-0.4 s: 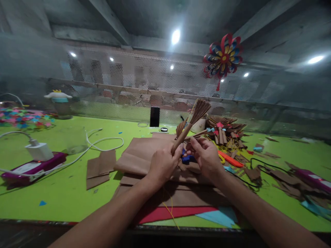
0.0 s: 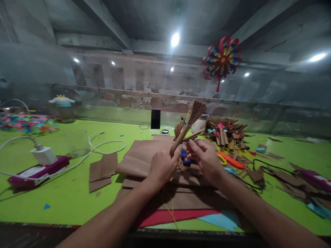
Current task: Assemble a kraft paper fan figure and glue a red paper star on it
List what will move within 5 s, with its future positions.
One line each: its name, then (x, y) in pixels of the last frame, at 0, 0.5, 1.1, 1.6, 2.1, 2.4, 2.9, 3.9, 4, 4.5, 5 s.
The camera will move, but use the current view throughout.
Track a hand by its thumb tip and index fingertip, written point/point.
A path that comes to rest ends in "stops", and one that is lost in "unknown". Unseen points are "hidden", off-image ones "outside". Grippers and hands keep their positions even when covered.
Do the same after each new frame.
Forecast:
left hand: (181, 149)/(178, 151) (184, 151)/(183, 157) (186, 154)/(187, 159) (181, 149)/(181, 152) (185, 152)/(184, 155) (186, 151)/(184, 152) (183, 150)/(181, 154) (186, 151)/(185, 154) (186, 150)/(186, 153) (186, 150)/(186, 150) (181, 145)/(182, 151)
right hand: (192, 143)/(189, 148) (188, 145)/(187, 153) (189, 146)/(189, 156) (185, 148)/(185, 156) (190, 144)/(187, 146) (189, 145)/(185, 144) (191, 143)/(191, 155) (189, 135)/(188, 137) (189, 136)/(188, 137) (190, 136)/(188, 138) (187, 146)/(179, 141)

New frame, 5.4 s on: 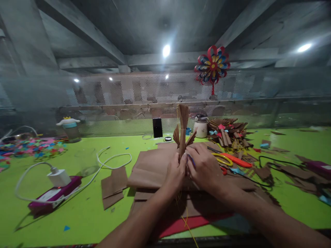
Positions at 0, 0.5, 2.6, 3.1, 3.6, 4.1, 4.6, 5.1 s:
pleated kraft paper fan figure: (183, 141) (170, 135) (149, 135) (158, 134) (171, 137) (171, 133) (187, 136) (181, 132)
thin white tape roll: (147, 137) (147, 137) (139, 126) (184, 142) (193, 134) (201, 155) (198, 173) (199, 169)
left hand: (187, 155)/(187, 159) (173, 146)/(177, 149) (156, 140)/(159, 145) (172, 145)/(169, 144) (187, 147)/(183, 145) (184, 150)/(181, 149) (192, 162)/(192, 159) (189, 162)/(189, 160)
right hand: (189, 158)/(185, 153) (186, 158)/(190, 170) (143, 130)/(145, 132) (199, 141)/(196, 142) (204, 133)/(202, 136) (209, 137)/(197, 148) (195, 160)/(191, 166) (197, 165)/(190, 168)

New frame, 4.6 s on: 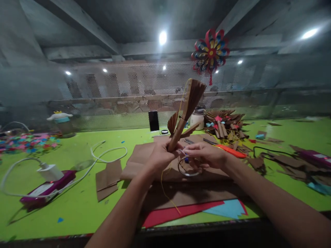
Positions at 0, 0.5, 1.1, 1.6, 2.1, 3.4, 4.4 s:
pleated kraft paper fan figure: (179, 128) (173, 124) (172, 130) (182, 133) (183, 134) (186, 135) (187, 136)
thin white tape roll: (189, 165) (190, 161) (196, 155) (193, 157) hidden hidden hidden
left hand: (184, 154)/(184, 152) (181, 155)/(181, 152) (170, 140)/(174, 144) (177, 145)/(178, 147) (178, 144)/(179, 147) (180, 142)/(180, 152) (183, 144)/(183, 153)
right hand: (188, 153)/(184, 158) (189, 157)/(183, 160) (191, 143)/(190, 150) (187, 147)/(189, 155) (186, 147)/(190, 156) (186, 148)/(189, 155) (185, 146)/(193, 156)

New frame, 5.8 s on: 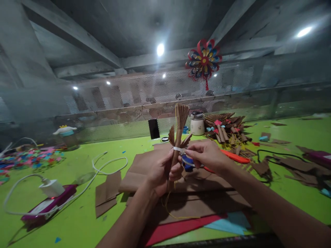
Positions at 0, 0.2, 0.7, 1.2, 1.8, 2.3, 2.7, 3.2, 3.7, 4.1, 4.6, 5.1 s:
pleated kraft paper fan figure: (178, 142) (177, 142) (177, 141) (177, 143) (182, 148) (185, 152) (186, 148) (188, 149) (190, 140) (182, 143) (179, 140) (178, 142)
left hand: (174, 151)/(181, 160) (173, 150)/(181, 160) (174, 151)/(181, 161) (174, 152)/(183, 167) (178, 157)/(184, 179) (179, 160)/(190, 178) (179, 158)/(187, 173) (180, 160)/(189, 173) (171, 153)/(178, 161) (182, 160)/(183, 152) (179, 152)/(181, 152) (179, 151)/(179, 157)
right hand: (184, 151)/(185, 158) (185, 151)/(183, 156) (185, 151)/(180, 154) (185, 152)/(184, 159) (187, 158)/(183, 164) (192, 161)/(187, 164) (192, 160)/(185, 157) (190, 162)/(189, 166) (192, 153)/(189, 153) (184, 159)/(178, 153) (188, 152)/(180, 152) (189, 153)/(187, 154)

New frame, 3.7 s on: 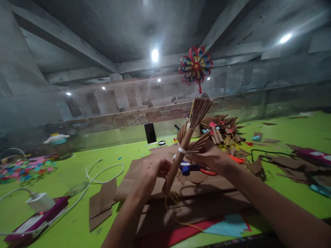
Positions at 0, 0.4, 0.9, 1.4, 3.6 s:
pleated kraft paper fan figure: (185, 145) (177, 148) (175, 145) (174, 147) (164, 147)
thin white tape roll: (184, 163) (185, 167) (190, 167) (189, 168) (159, 169)
left hand: (167, 158)/(174, 166) (178, 165)/(178, 157) (174, 157)/(177, 156) (174, 156)/(175, 161) (159, 169)/(164, 168)
right hand: (187, 157)/(185, 157) (179, 164)/(173, 158) (183, 157)/(176, 157) (185, 158)/(182, 158) (149, 197)/(143, 193)

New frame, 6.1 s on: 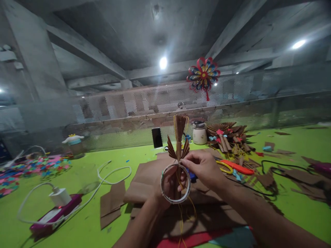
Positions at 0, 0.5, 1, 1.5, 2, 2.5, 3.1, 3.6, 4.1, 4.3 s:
left hand: (179, 162)/(184, 168) (176, 163)/(183, 165) (177, 164)/(184, 167) (180, 164)/(185, 174) (179, 164)/(184, 174) (182, 166)/(184, 178) (181, 166)/(184, 178) (180, 165)/(183, 176) (184, 170)/(184, 174) (182, 169)/(184, 171)
right hand: (183, 160)/(183, 166) (183, 162)/(182, 167) (184, 164)/(183, 167) (186, 164)/(186, 169) stops

